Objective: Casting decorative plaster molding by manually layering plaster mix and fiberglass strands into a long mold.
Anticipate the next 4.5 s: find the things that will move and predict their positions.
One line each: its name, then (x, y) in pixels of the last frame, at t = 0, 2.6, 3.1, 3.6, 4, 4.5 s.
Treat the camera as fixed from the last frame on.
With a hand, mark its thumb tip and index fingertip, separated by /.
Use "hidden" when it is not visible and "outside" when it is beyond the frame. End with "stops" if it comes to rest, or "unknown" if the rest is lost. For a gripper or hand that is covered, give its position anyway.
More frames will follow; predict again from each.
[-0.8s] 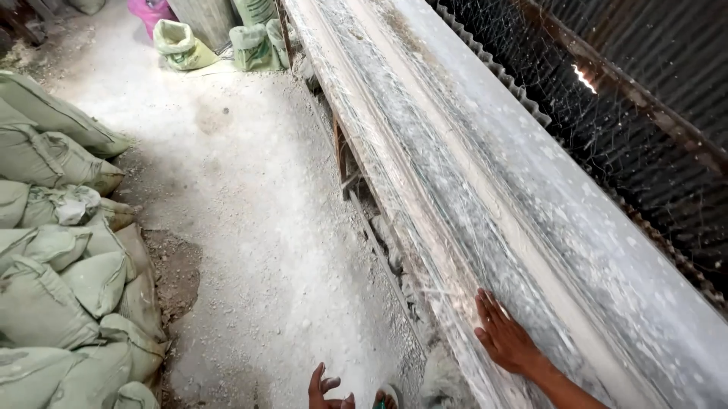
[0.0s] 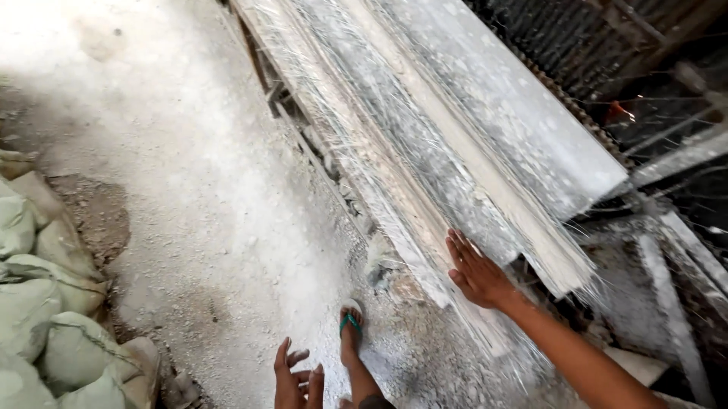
white fiberglass strands: (375, 159) (334, 104) (290, 41) outside outside outside
right hand: (451, 272)/(449, 237) (383, 191)/(390, 159) (316, 98)/(323, 68) (264, 24)/outside outside outside

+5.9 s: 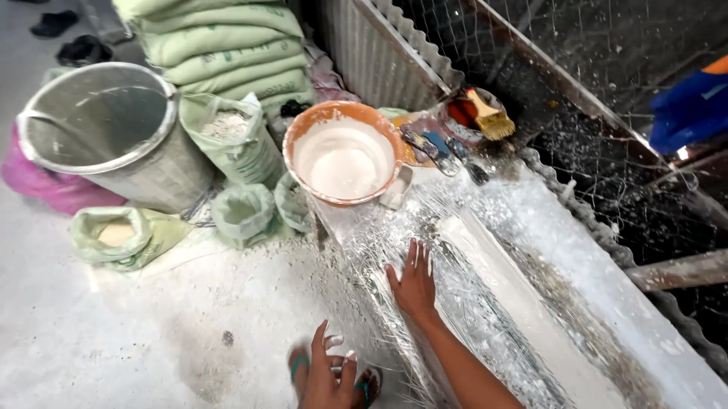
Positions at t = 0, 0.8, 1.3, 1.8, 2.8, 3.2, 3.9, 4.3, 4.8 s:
white fiberglass strands: (432, 341) (471, 369) outside outside outside outside outside outside outside
left hand: (351, 362)/(323, 326) (389, 261)/(393, 241) (396, 265)/(400, 261) (393, 261)/(391, 263) (466, 325)/(467, 328) (417, 281)/(433, 298) outside outside outside
right hand: (387, 269)/(413, 242) (434, 268)/(426, 265) (392, 294)/(416, 279) (393, 284)/(418, 275) (462, 375)/(491, 374) (461, 375)/(487, 380) outside outside outside

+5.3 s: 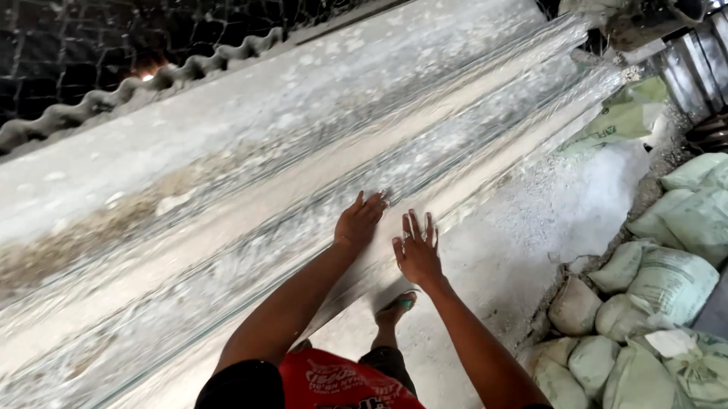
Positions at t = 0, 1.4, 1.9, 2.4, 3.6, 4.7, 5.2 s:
white fiberglass strands: (381, 250) (497, 159) (541, 134) (627, 76) (508, 154) (487, 153) (514, 140)
left hand: (374, 224)/(383, 212) (566, 91)/(569, 87) (625, 58)/(623, 48) (671, 33)/(665, 34) (517, 134)/(512, 128) (534, 111)/(533, 108) (603, 73)/(599, 69)
right hand: (395, 240)/(406, 216) (592, 95)/(595, 92) (624, 63)/(622, 60) (661, 23)/(659, 27) (601, 91)/(596, 88) (588, 96)/(585, 81) (605, 61)/(608, 65)

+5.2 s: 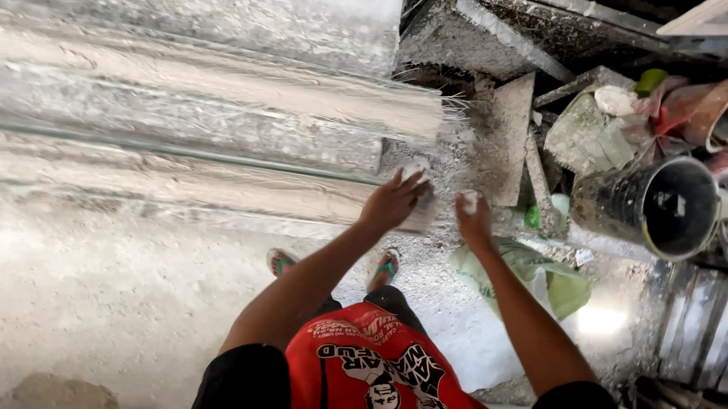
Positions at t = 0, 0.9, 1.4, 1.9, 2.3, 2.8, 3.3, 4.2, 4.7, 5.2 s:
white fiberglass strands: (205, 182) (219, 181) (212, 183) (214, 182) (226, 182) (229, 183) (214, 181) (45, 166) outside outside
left hand: (410, 203)/(415, 195) (418, 211)/(418, 210) (347, 206)/(325, 204) (414, 226)/(401, 215) (419, 248)/(419, 241) (381, 248)/(375, 234) (313, 233)/(308, 224) (50, 188)/(59, 184) outside outside
right hand: (452, 196)/(460, 207) (454, 216)/(456, 200) (420, 213)/(415, 199) (422, 208)/(429, 198) (420, 208)/(428, 199) (414, 224)/(403, 200) (311, 210)/(287, 181) (59, 171)/outside outside outside

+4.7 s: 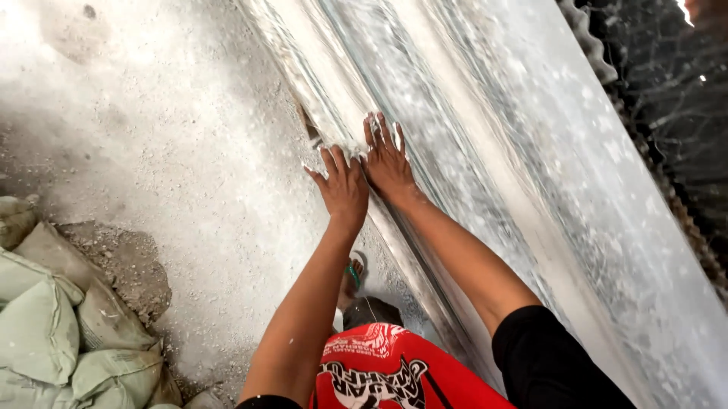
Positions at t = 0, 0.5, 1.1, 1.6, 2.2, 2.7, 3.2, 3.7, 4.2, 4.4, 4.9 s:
white fiberglass strands: (364, 159) (283, 30) outside outside outside outside outside outside stops
white fiberglass strands: (500, 170) (500, 170) (500, 170) (500, 170) (500, 170) (500, 170) (500, 170) outside outside outside outside
left hand: (357, 168)/(352, 164) (274, 23)/(274, 28) outside outside outside outside outside outside outside outside outside
right hand: (359, 157)/(366, 117) (277, 14)/outside outside outside outside outside outside outside outside outside outside

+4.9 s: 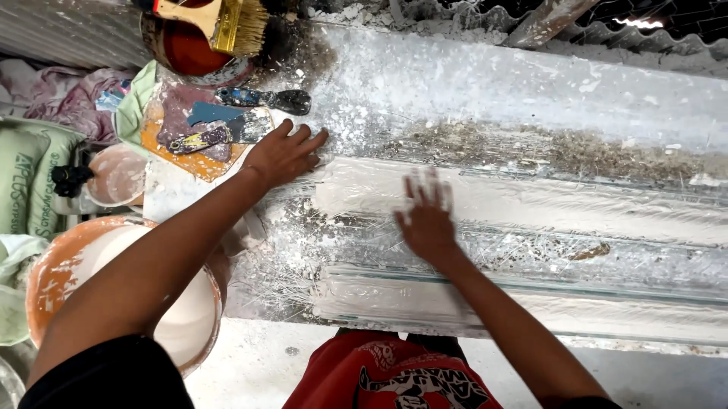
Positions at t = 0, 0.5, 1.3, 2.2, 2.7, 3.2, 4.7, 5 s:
white fiberglass strands: (512, 204) (530, 203) (565, 205) (686, 210) (704, 229) outside outside outside
left hand: (303, 160)/(310, 156) (395, 169)/(400, 167) (672, 196)/(675, 193) outside outside outside outside outside
right hand: (399, 212)/(409, 179) (518, 226)/(529, 233) (692, 258)/(720, 233) outside outside outside outside outside

